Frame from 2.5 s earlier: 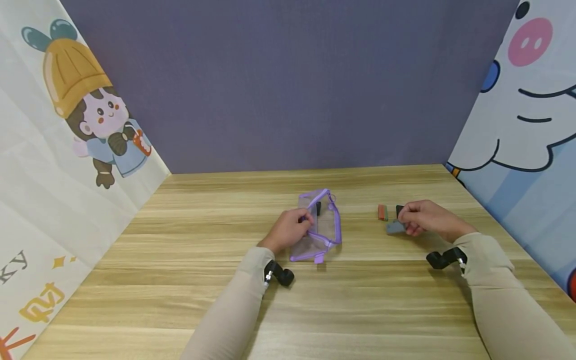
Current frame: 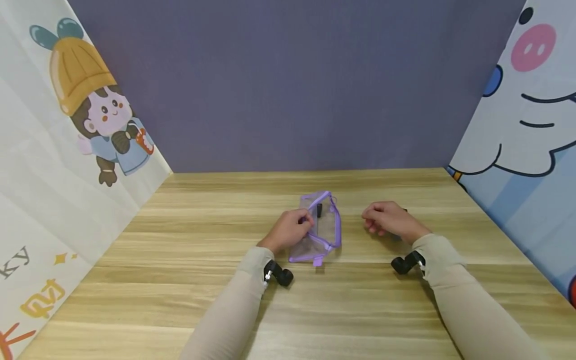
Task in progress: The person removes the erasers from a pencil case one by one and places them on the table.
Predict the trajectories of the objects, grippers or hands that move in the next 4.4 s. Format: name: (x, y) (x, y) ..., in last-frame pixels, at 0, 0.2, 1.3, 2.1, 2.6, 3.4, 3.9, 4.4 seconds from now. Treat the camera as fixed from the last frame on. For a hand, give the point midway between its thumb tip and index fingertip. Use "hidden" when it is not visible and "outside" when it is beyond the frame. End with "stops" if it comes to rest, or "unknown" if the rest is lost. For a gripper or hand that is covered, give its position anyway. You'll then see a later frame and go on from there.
right hand: (368, 218) (364, 218) (341, 215) (330, 213) (327, 213) (325, 212) (324, 214) (325, 217)

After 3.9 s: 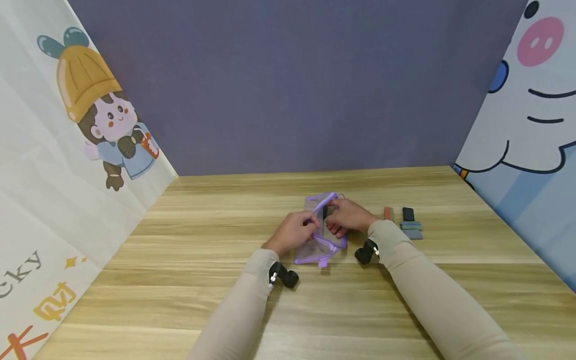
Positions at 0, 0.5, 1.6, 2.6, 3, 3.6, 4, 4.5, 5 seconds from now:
black eraser: (325, 212) (325, 215) (326, 218) (326, 220) stops
right hand: (328, 215) (330, 218) (331, 217) (330, 222) (335, 226) (334, 227) (335, 227) (336, 226) (339, 222)

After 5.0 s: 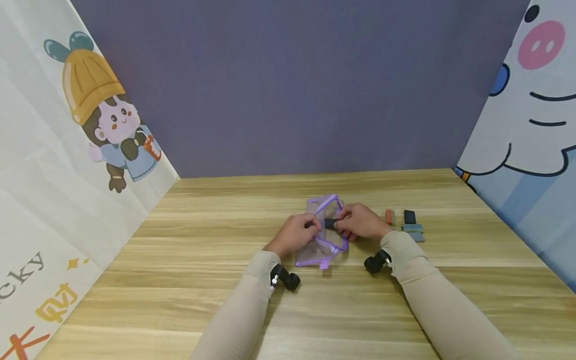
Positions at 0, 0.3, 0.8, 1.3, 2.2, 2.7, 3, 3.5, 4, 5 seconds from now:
black eraser: (330, 224) (332, 223) (334, 221) (337, 220) (343, 216) (353, 215) (358, 215) (363, 215) (369, 219) (389, 219)
right hand: (340, 225) (342, 221) (344, 217) (346, 214) (353, 212) (362, 211) (368, 211) (373, 207) (377, 209) (397, 208)

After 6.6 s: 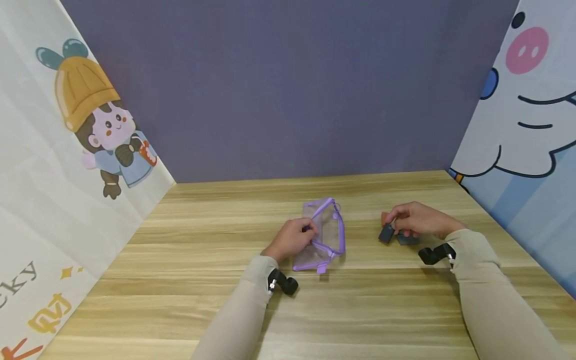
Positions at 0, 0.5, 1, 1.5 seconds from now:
left hand: (319, 235) (318, 236) (320, 234) (326, 226)

